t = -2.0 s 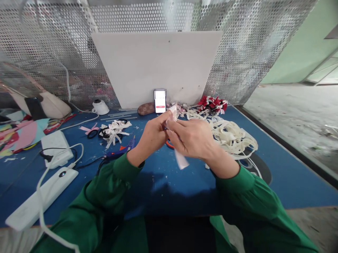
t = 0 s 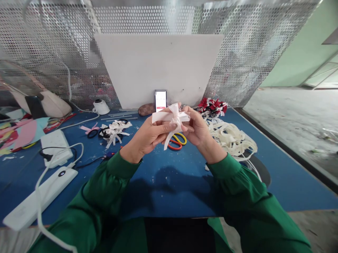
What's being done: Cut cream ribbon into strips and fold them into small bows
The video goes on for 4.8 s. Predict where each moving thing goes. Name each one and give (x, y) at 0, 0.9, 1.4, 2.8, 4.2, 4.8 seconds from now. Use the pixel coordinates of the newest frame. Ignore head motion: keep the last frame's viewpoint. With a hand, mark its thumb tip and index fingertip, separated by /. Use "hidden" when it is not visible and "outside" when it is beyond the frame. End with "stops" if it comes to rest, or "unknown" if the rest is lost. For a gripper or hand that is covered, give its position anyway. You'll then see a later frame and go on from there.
white satin ribbon bow: (176, 117) (174, 121) (173, 122) (174, 119) (178, 133) (181, 146)
left hand: (179, 123)/(180, 106) (180, 125)/(179, 105) (176, 126)/(179, 114) (159, 103)/(182, 118) (175, 121)/(173, 134) (180, 142)/(182, 142)
right hand: (184, 112)/(187, 117) (172, 124)/(175, 130) (188, 108)/(192, 126) (170, 131)/(173, 138) (180, 134)/(181, 137) (192, 136)/(199, 145)

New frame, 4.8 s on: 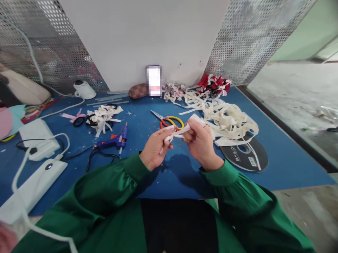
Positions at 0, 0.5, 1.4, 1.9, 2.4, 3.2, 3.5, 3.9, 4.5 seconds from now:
white satin ribbon bow: (175, 134) (172, 141) (174, 143) (173, 142) (174, 144) (175, 143) (169, 142) (164, 139) (166, 140)
left hand: (175, 129)/(177, 129) (165, 133)/(165, 144) (171, 140)/(169, 150) (170, 138)/(168, 147) (173, 142)/(176, 142) (176, 149)/(173, 154) (173, 143)/(169, 149) (167, 137)/(163, 143) (169, 139)/(166, 145)
right hand: (188, 121)/(196, 132) (182, 123)/(192, 132) (179, 125)/(188, 130) (179, 125)/(189, 131) (179, 125)/(189, 131) (180, 121)/(181, 128) (184, 118)/(189, 124) (184, 122)/(186, 127) (176, 127)/(177, 131)

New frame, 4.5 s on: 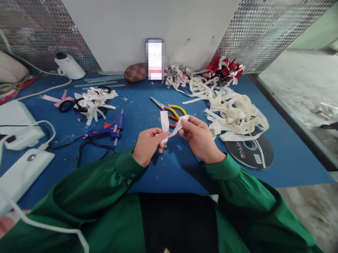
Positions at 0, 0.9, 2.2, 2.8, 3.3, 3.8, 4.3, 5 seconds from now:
white satin ribbon bow: (168, 133) (167, 134) (165, 133) (167, 135) (170, 139) (172, 134) (173, 135) (169, 142)
left hand: (172, 132)/(168, 138) (170, 137)/(169, 143) (169, 136)/(167, 141) (167, 137)/(168, 136) (167, 136)/(170, 135) (170, 131)/(168, 130) (173, 135)/(169, 138) (174, 130)/(167, 139)
right hand: (181, 119)/(181, 123) (174, 131)/(176, 133) (172, 135)/(167, 136) (174, 134)/(171, 136) (172, 139)/(173, 142) (176, 129)/(176, 132) (173, 131)/(174, 136) (173, 137)/(171, 137)

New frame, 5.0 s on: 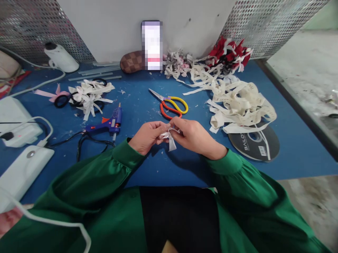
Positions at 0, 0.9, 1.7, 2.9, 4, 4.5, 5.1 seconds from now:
white satin ribbon bow: (169, 136) (172, 132) (174, 132) (170, 125) (169, 129) (167, 133) (166, 130)
left hand: (173, 123)/(167, 133) (174, 124)/(169, 132) (175, 127)/(171, 133) (174, 126)/(169, 130) (176, 131)/(174, 129) (174, 126)/(172, 133) (171, 123)/(167, 126)
right hand: (172, 131)/(171, 131) (171, 123)/(176, 130) (171, 121)/(179, 129) (169, 120)/(170, 126) (171, 123)/(170, 128) (171, 124)/(166, 127) (171, 122)/(166, 119)

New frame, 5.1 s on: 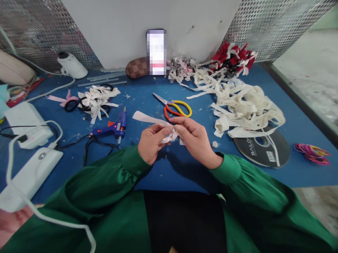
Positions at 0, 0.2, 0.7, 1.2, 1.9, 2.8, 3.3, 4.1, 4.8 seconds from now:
white satin ribbon bow: (171, 134) (167, 130) (166, 127) (167, 128) (169, 125) (173, 131) (176, 137) (177, 139) (174, 131)
left hand: (175, 127)/(172, 130) (171, 122)/(168, 124) (167, 119)/(167, 125) (167, 118)/(165, 127) (174, 125)/(174, 126) (177, 130)/(174, 138) (181, 141)/(181, 146) (182, 133)/(184, 144) (175, 129)/(174, 131)
right hand: (175, 126)/(170, 123) (171, 131)/(171, 123) (171, 134)/(172, 136) (169, 135)/(171, 133) (176, 130)/(175, 133) (177, 125)/(183, 131) (180, 120)/(186, 131) (185, 113)/(193, 124) (179, 121)/(176, 122)

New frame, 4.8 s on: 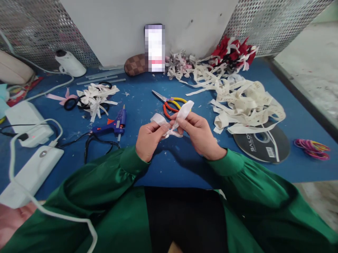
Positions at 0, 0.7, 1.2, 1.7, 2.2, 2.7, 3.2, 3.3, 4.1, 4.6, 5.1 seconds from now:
white satin ribbon bow: (172, 127) (167, 134) (169, 127) (170, 119) (173, 126) (176, 130) (173, 142) (174, 143) (175, 132) (174, 135) (172, 126)
left hand: (174, 125)/(173, 127) (172, 124)/(169, 131) (167, 116)/(171, 123) (174, 123)/(171, 125) (172, 126)/(172, 125) (174, 127)/(169, 130) (176, 128)/(167, 140) (177, 128)/(167, 141) (174, 124)/(171, 129) (178, 135)/(173, 139) (172, 123)/(169, 132)
right hand: (178, 117)/(175, 118) (170, 140)/(173, 149) (176, 131)/(175, 142) (179, 120)/(182, 127) (170, 124)/(174, 126) (169, 126)/(173, 126) (170, 136)/(177, 139) (170, 136)/(179, 140) (174, 121)/(175, 126) (175, 123)/(179, 132) (170, 124)/(174, 132)

